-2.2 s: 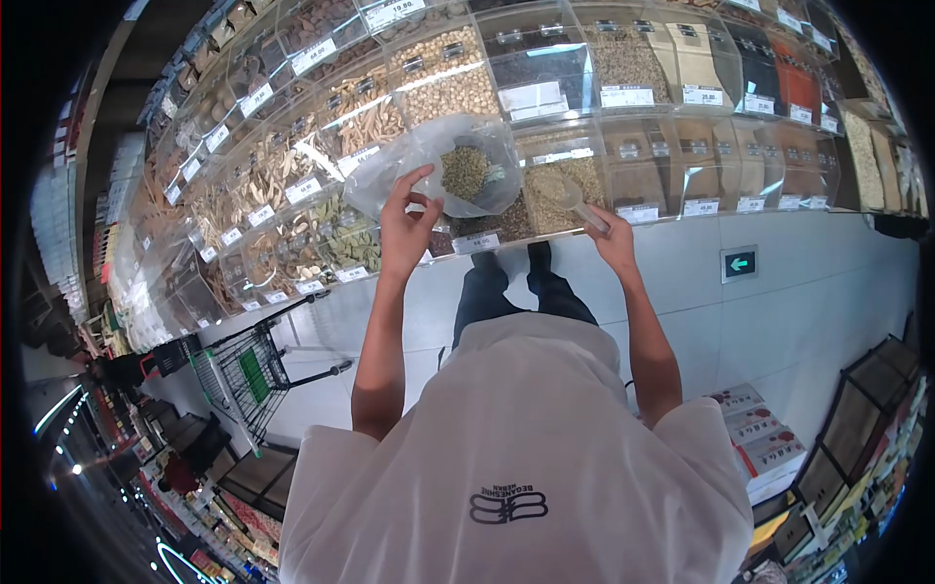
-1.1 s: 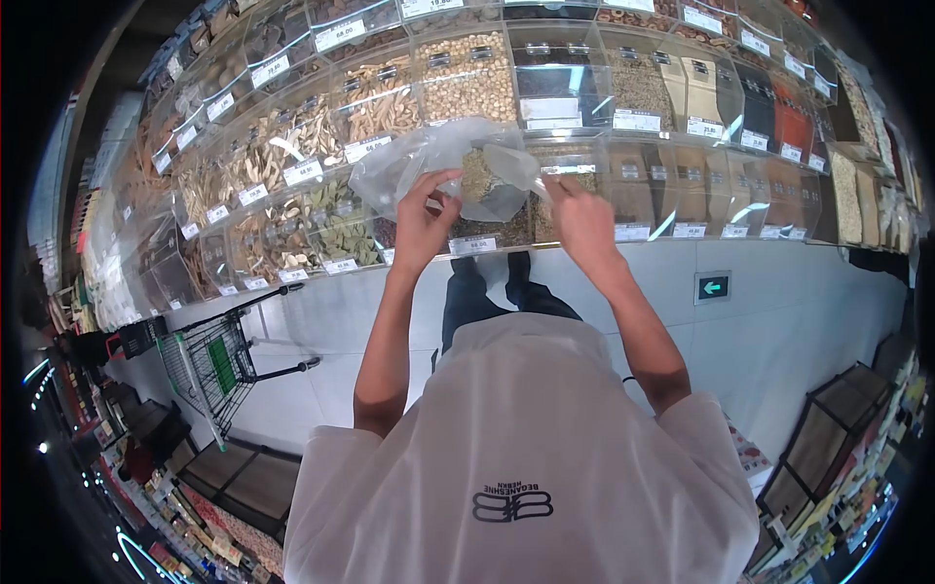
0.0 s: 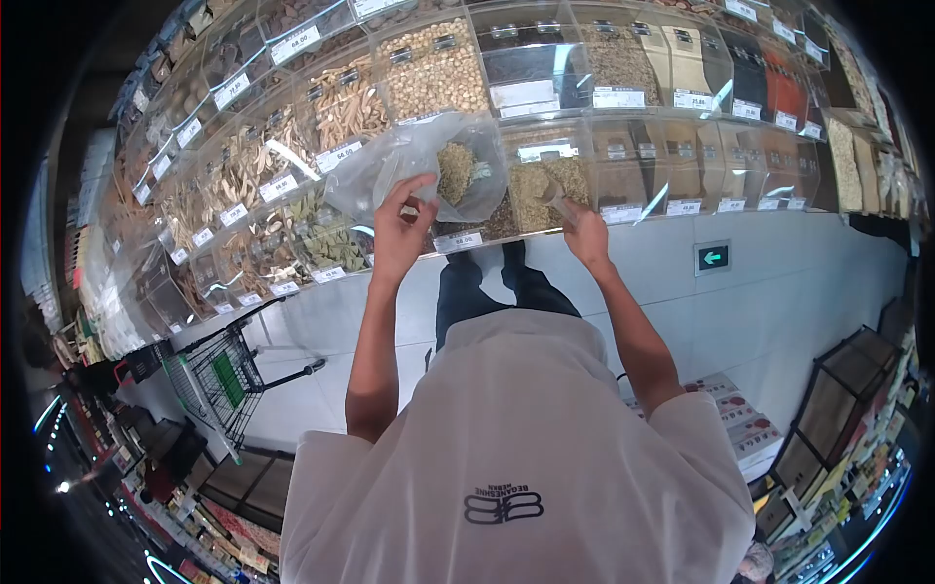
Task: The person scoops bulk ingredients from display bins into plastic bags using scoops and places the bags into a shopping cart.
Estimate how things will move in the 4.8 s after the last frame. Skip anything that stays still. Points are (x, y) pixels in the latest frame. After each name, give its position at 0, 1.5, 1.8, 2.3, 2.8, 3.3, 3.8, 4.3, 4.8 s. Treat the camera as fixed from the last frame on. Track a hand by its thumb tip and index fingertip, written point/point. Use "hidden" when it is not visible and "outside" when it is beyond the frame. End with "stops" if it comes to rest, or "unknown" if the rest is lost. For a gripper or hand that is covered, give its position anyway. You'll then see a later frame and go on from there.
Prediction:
translucent plastic scoop: (545, 190) (485, 166) (487, 181) (588, 213) (548, 205) (564, 207) (581, 212) (485, 157) (510, 163)
right hand: (566, 220)/(566, 197) (523, 203)/(510, 175) (538, 217)/(524, 190) (616, 249)/(609, 232) (557, 228)/(562, 208) (582, 246)/(587, 224) (600, 250)/(602, 223) (523, 190)/(506, 162) (559, 207)/(537, 172)

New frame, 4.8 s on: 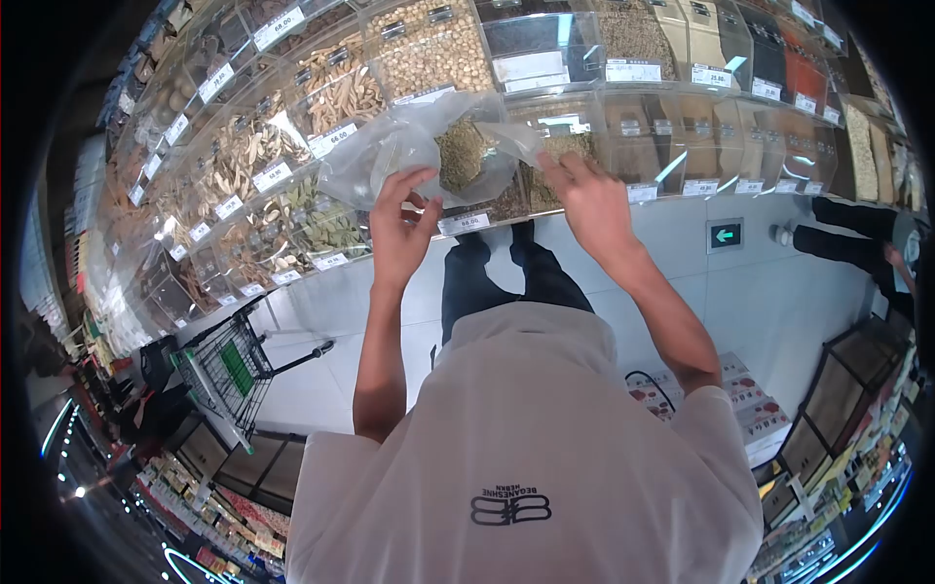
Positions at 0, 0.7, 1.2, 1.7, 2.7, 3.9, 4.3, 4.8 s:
translucent plastic scoop: (517, 142) (525, 151) (609, 175) (578, 174) (559, 173) hidden hidden hidden
dried bay leaf: hidden hidden hidden hidden hidden (550, 197) (418, 280) (330, 275)
left hand: (437, 200)/(437, 171) (478, 204)/(482, 188) (465, 175)/(470, 172) (472, 166)/(470, 169) (470, 174)/(472, 173) (321, 288)/(327, 280) (315, 275)/(324, 268) (286, 297)/(290, 298)
right hand: (572, 189)/(547, 152) (586, 185)/(561, 157) (644, 228)/(641, 194) (600, 213)/(598, 186) (547, 196)/(552, 199) (551, 202)/(549, 204) (424, 282)/(427, 283) (332, 261)/(338, 250)

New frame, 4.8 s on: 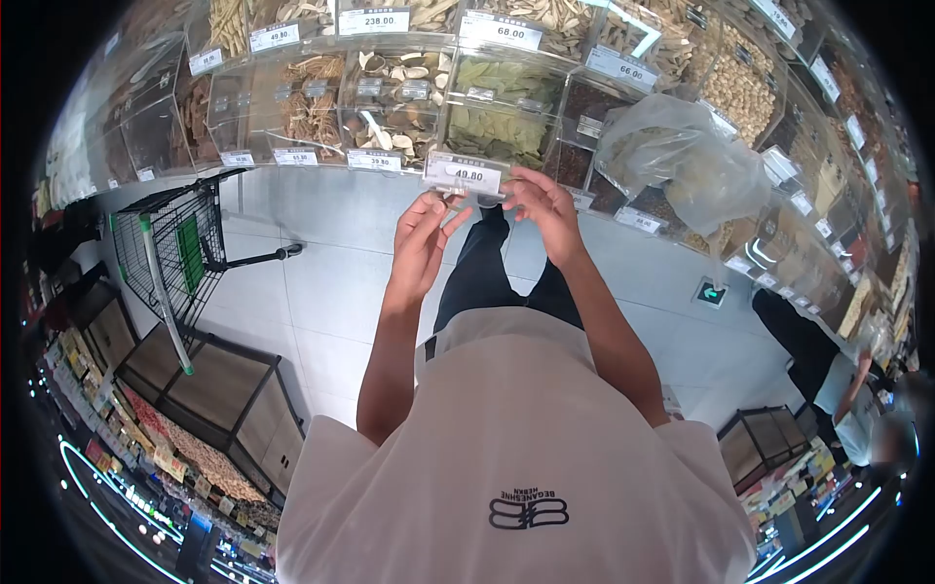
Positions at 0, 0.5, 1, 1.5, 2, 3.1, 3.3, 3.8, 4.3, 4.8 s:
clear plastic bag of green seeds: (682, 158) (682, 158) (682, 158) (708, 166) (706, 163) (697, 163) stops
translucent plastic scoop: hidden hidden (737, 233) (729, 242) (716, 216) (739, 259) (752, 263) (760, 231) (724, 250) (722, 230)
clear bay leaf bin lid with price label: (489, 140) (491, 146) (521, 138) stops
left hand: (438, 202)/(446, 208) (483, 166)/(462, 128) (471, 212)/(461, 198) (749, 252)/(763, 209) (753, 235)/(745, 214) (735, 239)/(750, 220) (731, 241)/(749, 219) (728, 250)/(756, 216) (733, 243)/(761, 212) (734, 241)/(761, 208)
right hand: (518, 186)/(513, 173) (527, 200)/(523, 188) (687, 263)/(698, 252) (715, 275)/(726, 258) (706, 235)/(715, 222) (729, 294)/(738, 280) (742, 298)/(751, 281) (759, 272)/(770, 248) (721, 273)/(724, 260) (713, 261)/(723, 246)

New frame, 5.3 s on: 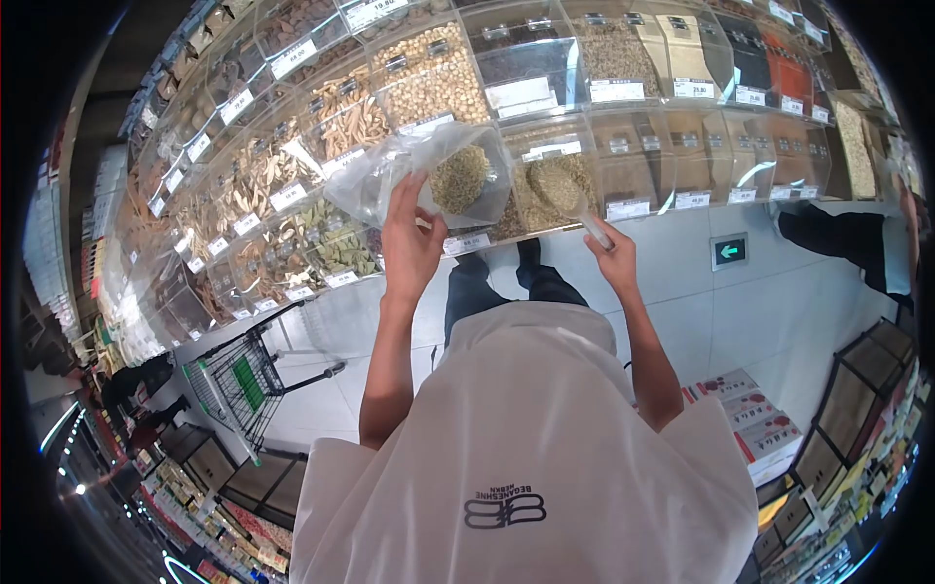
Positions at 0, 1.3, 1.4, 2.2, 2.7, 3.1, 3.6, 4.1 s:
translucent plastic scoop: (570, 200) (563, 200) (568, 203) (555, 206) (444, 203) (526, 201) (543, 184) (530, 189)
right hand: (587, 237)/(593, 216) (610, 244)/(609, 223) (601, 236)/(600, 222) (587, 243)/(594, 221) (519, 227)/(511, 196) (591, 239)/(590, 213) (566, 200)/(567, 181) (577, 202)/(576, 191)

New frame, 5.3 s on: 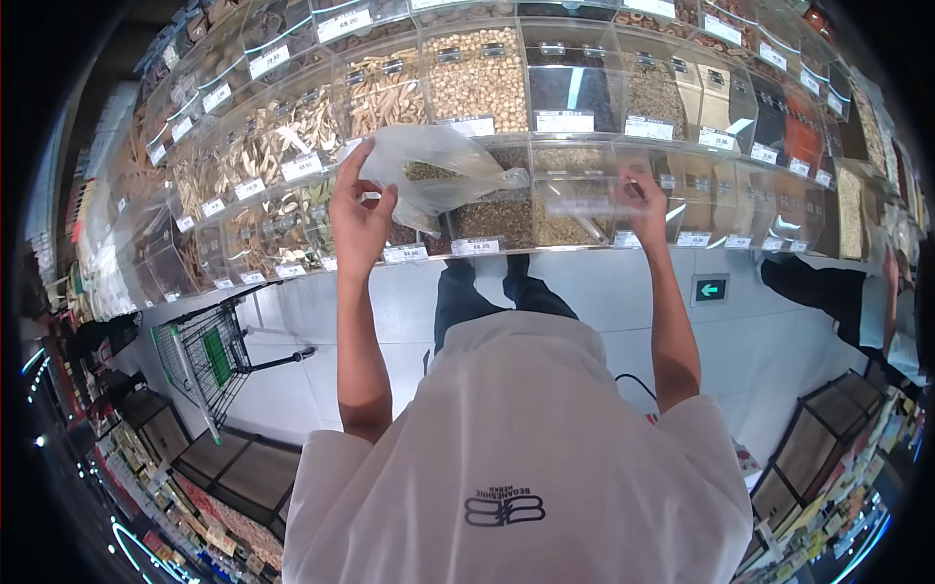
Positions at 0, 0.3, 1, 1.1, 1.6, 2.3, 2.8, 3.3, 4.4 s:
clear plastic bag of green seeds: (431, 175) (428, 170) (369, 170) (349, 167) (347, 159) (345, 144) (276, 184) (210, 326) (152, 437)
clear seed bin lid with price label: (574, 187) (566, 206) (566, 206) (566, 206) (566, 206) (566, 206) (566, 206) hidden hidden
left hand: (391, 190)/(374, 142) (384, 184)/(368, 136) (294, 186)/(300, 129) (268, 176)/(274, 120) (344, 171)/(316, 153) (326, 186)/(327, 178) (276, 230)/(273, 201) (203, 326)/(210, 310) (143, 439)/(148, 435)
right hand: (612, 192)/(622, 166) (623, 240)/(618, 215) (458, 175)/(454, 168) (426, 169)/(424, 161) (386, 161)/(384, 143) (376, 116)/(392, 109) (263, 187)/(271, 178) (206, 217)/(210, 214) (181, 308)/(185, 313)

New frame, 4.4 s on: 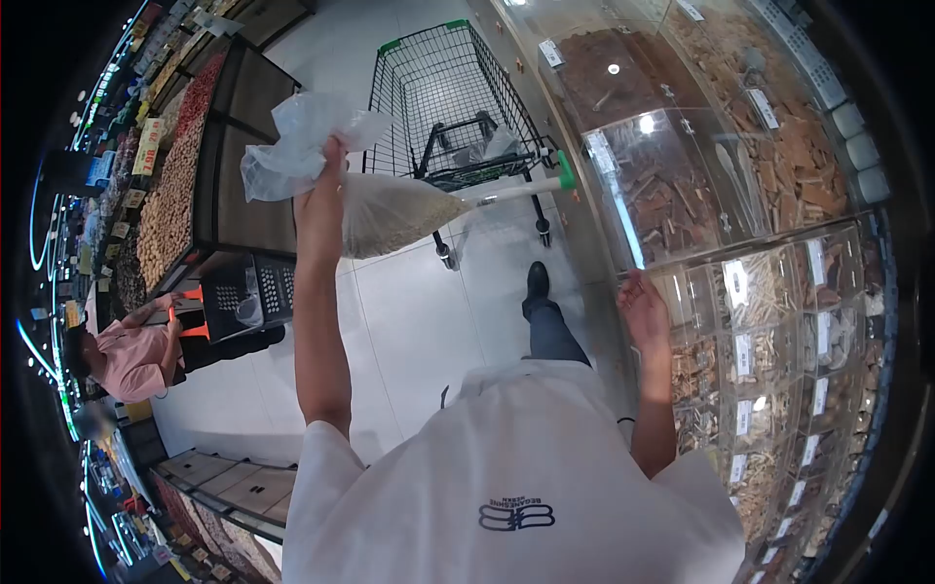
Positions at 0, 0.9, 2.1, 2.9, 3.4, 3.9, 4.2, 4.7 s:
clear plastic bag of green seeds: (351, 182) (437, 146) hidden hidden hidden hidden hidden hidden
left hand: (328, 141)/(336, 136) (439, 171)/(442, 165) (438, 153)/(428, 153) (533, 453)/(542, 437) outside outside outside outside
right hand: (646, 278)/(631, 273) (557, 186)/(556, 190) (384, 394)/(379, 391) (456, 505)/(458, 500) (411, 571)/(413, 563) outside outside outside

